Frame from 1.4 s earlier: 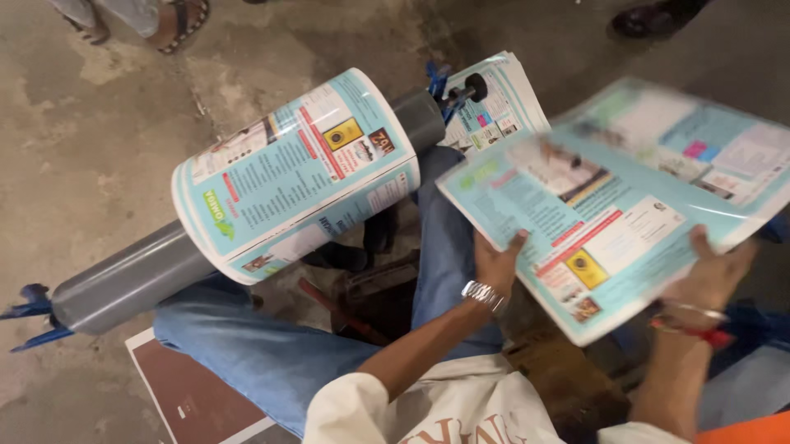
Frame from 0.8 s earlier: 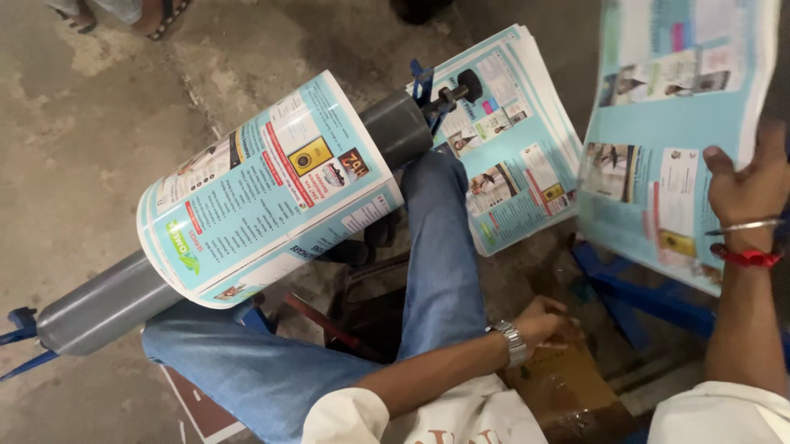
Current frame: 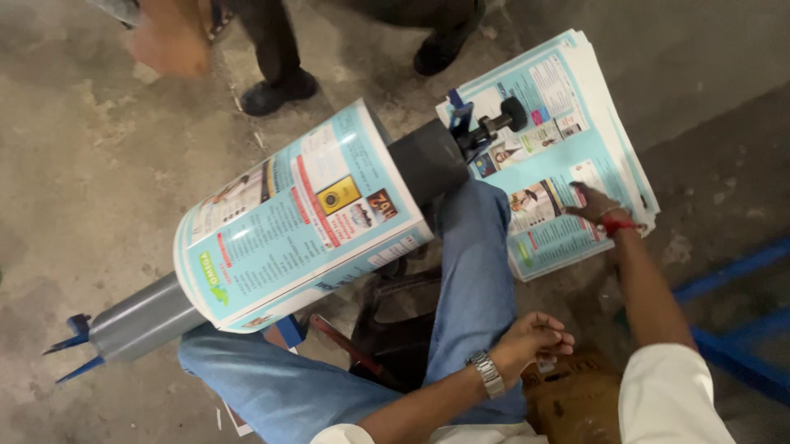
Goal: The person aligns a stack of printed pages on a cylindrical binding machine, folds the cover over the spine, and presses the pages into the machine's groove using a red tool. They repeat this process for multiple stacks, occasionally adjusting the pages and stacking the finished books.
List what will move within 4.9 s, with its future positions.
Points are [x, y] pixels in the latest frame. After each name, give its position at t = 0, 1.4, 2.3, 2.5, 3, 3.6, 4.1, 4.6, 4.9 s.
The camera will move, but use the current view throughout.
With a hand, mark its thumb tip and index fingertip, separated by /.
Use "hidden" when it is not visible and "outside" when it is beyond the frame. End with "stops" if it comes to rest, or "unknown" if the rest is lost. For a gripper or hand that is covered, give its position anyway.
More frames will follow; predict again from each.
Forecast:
red knife with wooden handle: [348, 345] [454, 235] [411, 288] [436, 274] [472, 254] [438, 241] [410, 236] [368, 228] [418, 269]
bunch of cut printed sheets: hidden [294, 213] [267, 169] [275, 176] [310, 205] [272, 201] [296, 207] [270, 171] [278, 212]
roll of printed sheets on grey roller: [302, 220] [326, 239] [331, 214] [332, 212] [364, 239] [334, 233] [335, 253] [332, 218] [338, 249]
left hand: [557, 332]/[557, 326] [285, 232]/[256, 206] [266, 194]/[259, 161] [274, 199]/[269, 172] [308, 241]/[293, 205] [273, 236]/[263, 199] [299, 257]/[298, 218] [257, 201]/[252, 173] [282, 251]/[279, 221]
right hand: [551, 209]/[565, 176] [475, 215]/[451, 234] [423, 289]/[412, 290] [443, 267]/[439, 271] [469, 245]/[462, 252] [450, 221]/[440, 234] [388, 240]/[390, 240] [366, 233]/[362, 227] [429, 260]/[418, 266]

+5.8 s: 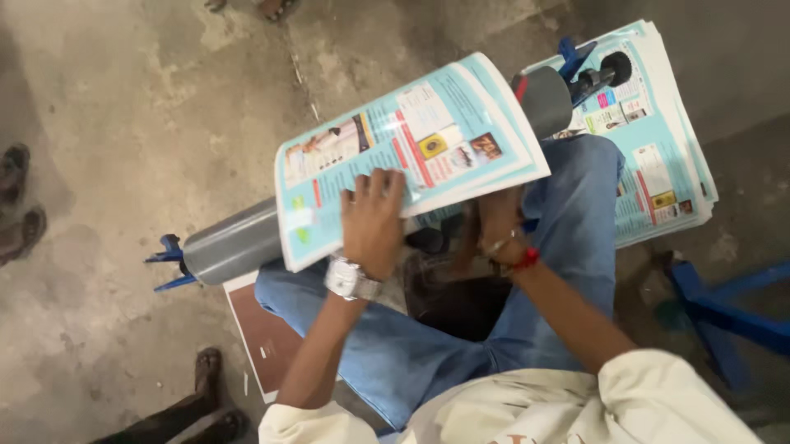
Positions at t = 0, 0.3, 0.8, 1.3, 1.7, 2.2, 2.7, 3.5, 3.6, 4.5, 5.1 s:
red knife with wooden handle: [475, 228] [471, 188] [507, 262] [441, 233] [441, 232] [513, 212] [424, 242] [468, 268] [469, 286] [521, 185] [460, 222]
bunch of cut printed sheets: [401, 150] [392, 114] [399, 158] [373, 126] [393, 149] [359, 144] [374, 150] [388, 156] [400, 169] [373, 135] [402, 151]
roll of printed sheets on grey roller: [414, 187] [413, 183] [414, 171] [416, 158] [495, 175] [412, 183] [418, 198] [423, 222] [423, 218] [419, 186] [430, 215]
left hand: [392, 212]/[395, 171] [372, 160]/[374, 127] [385, 224]/[395, 189] [365, 149]/[362, 121] [402, 202]/[397, 153] [362, 177]/[358, 141] [367, 195]/[373, 152] [406, 204]/[387, 167] [417, 226]/[401, 187] [366, 168]/[360, 137] [401, 214]/[395, 168]
right hand: [466, 198]/[463, 193] [458, 164]/[455, 179] [524, 214]/[504, 232] [447, 244]/[449, 245] [448, 163]/[445, 162] [519, 193]/[503, 206] [424, 250]/[423, 248] [476, 205]/[474, 216] [486, 218]/[485, 218] [529, 168]/[519, 177] [472, 160]/[468, 160]

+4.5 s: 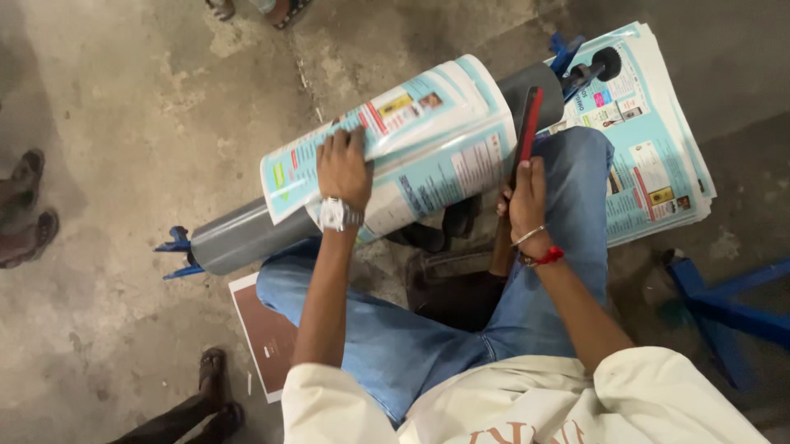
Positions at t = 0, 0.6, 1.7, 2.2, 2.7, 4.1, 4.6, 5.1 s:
red knife with wooden handle: [517, 179] [457, 213] [509, 193] [523, 192] [424, 283] [481, 199] [486, 207] [461, 216]
bunch of cut printed sheets: [373, 130] [399, 143] [381, 151] [370, 118] [374, 122] [395, 153] [370, 114] [383, 143]
roll of printed sheets on grey roller: [417, 179] [427, 205] [417, 204] [417, 162] [413, 155] [427, 206] [410, 162] [422, 201]
left hand: [366, 161]/[360, 131] [399, 204]/[393, 158] [350, 217]/[367, 181] [348, 155]/[355, 121] [349, 153]/[359, 121] [383, 208]/[384, 163] [355, 141]/[359, 113] [362, 189]/[369, 152]
right hand: [525, 162]/[515, 171] [468, 152]/[465, 153] [515, 176]/[499, 170] [529, 176]/[512, 185] [429, 244]/[426, 239] [460, 196]/[465, 193] [500, 176]/[489, 176] [448, 220]/[446, 216]

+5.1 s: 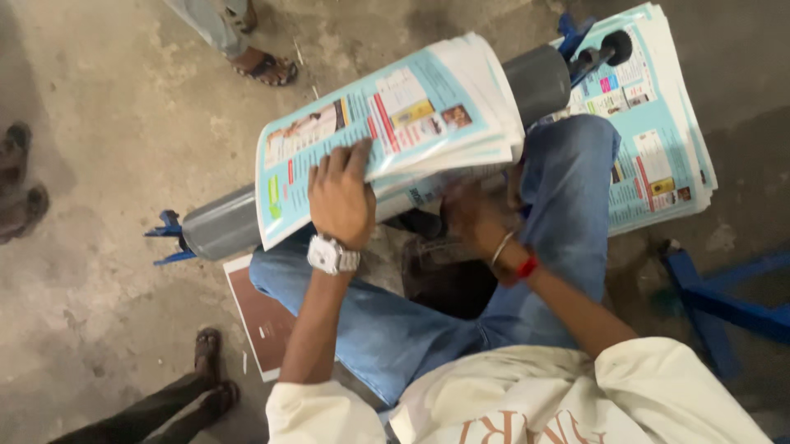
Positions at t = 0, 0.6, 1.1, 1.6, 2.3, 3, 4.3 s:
red knife with wooden handle: [459, 203] [477, 231] [488, 217] [460, 233] [418, 253] [484, 188] [447, 180]
bunch of cut printed sheets: [380, 126] [395, 140] [401, 141] [381, 110] [386, 122] [372, 104] [381, 120]
roll of printed sheets on grey roller: [420, 187] hidden hidden [409, 165] [424, 181] [412, 158] [408, 183]
left hand: [358, 174]/[366, 135] [386, 204]/[391, 162] [394, 190]/[396, 153] [372, 147]/[372, 110] [365, 167]/[374, 129] [368, 135]/[365, 103] [350, 165]/[357, 128]
right hand: [446, 207]/[444, 202] [473, 203]/[483, 197] [488, 176]/[487, 178] [474, 199]/[454, 198] [415, 243]/[420, 246] [496, 173]/[473, 180] [459, 203]/[457, 195]

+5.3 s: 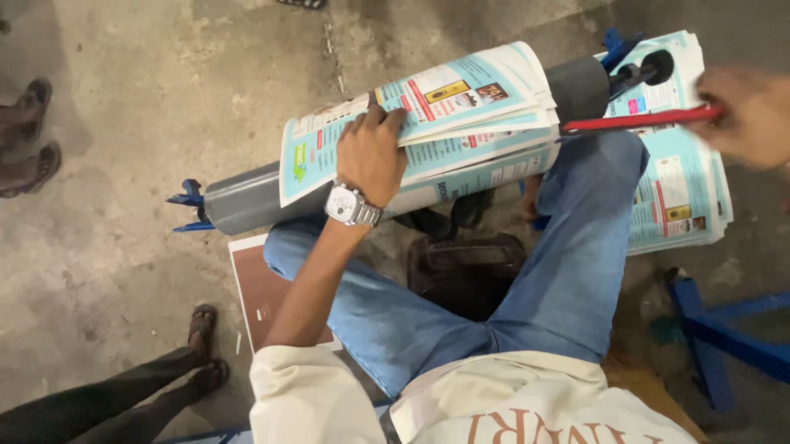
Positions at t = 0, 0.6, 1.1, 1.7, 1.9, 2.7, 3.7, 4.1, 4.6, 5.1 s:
red knife with wooden handle: [691, 116] [590, 123] [543, 144] [530, 177] [408, 256] [430, 153] [485, 111] [474, 79] [458, 104] [426, 93]
bunch of cut printed sheets: [417, 109] [430, 117] [418, 91] [418, 112] [416, 105] [442, 77] [427, 58] [433, 59] [430, 66] [429, 64]
roll of printed sheets on grey roller: [444, 173] [461, 178] [436, 158] [444, 174] [438, 166] [443, 142] stops
left hand: [393, 148]/[403, 114] [407, 160]/[416, 123] [394, 133]/[396, 94] [383, 155]/[399, 122] [386, 143]/[403, 106] [423, 93]/[413, 83] [411, 67]/[399, 58] [425, 63]/[414, 51] [422, 66]/[411, 58] [418, 64]/[406, 58]
right hand: [673, 123]/[679, 95] [568, 119]/[554, 118] [557, 122]/[508, 138] [520, 171]/[512, 177] [420, 243]/[424, 244] [422, 169]/[425, 151] [455, 157]/[470, 136] [436, 120]/[462, 99] [422, 142]/[440, 123] [396, 146]/[417, 119]

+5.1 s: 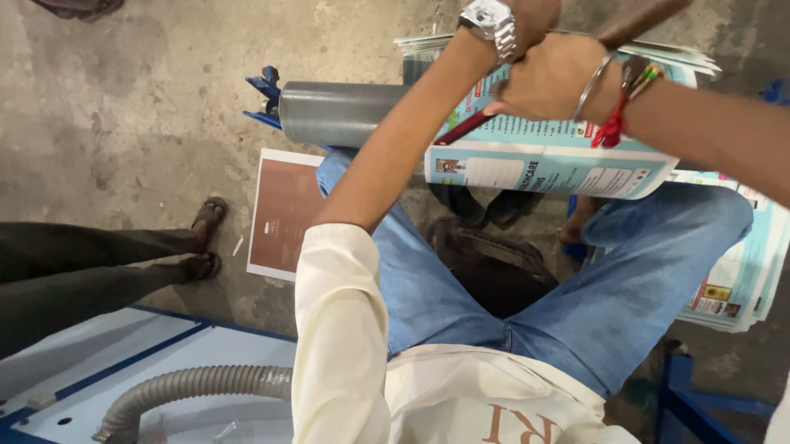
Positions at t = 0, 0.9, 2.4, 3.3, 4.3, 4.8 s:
red knife with wooden handle: [555, 72] [591, 184] [581, 189] [616, 200] [566, 194] [616, 207]
bunch of cut printed sheets: [562, 43] [550, 96] [522, 71] [527, 70] [540, 106] [509, 69]
roll of printed sheets on grey roller: [549, 136] [533, 166] [532, 144] [529, 141] [518, 142] [513, 142]
left hand: [550, 38]/[540, 26] [518, 130]/[516, 104] [493, 88]/[509, 57] [495, 86]/[512, 59] [498, 158]/[509, 109] [472, 89]/[482, 73]
right hand: [498, 115]/[530, 96] [601, 164]/[596, 140] [587, 187]/[569, 185] [624, 200]/[598, 198] [586, 158]/[583, 151] [636, 192]/[617, 196]

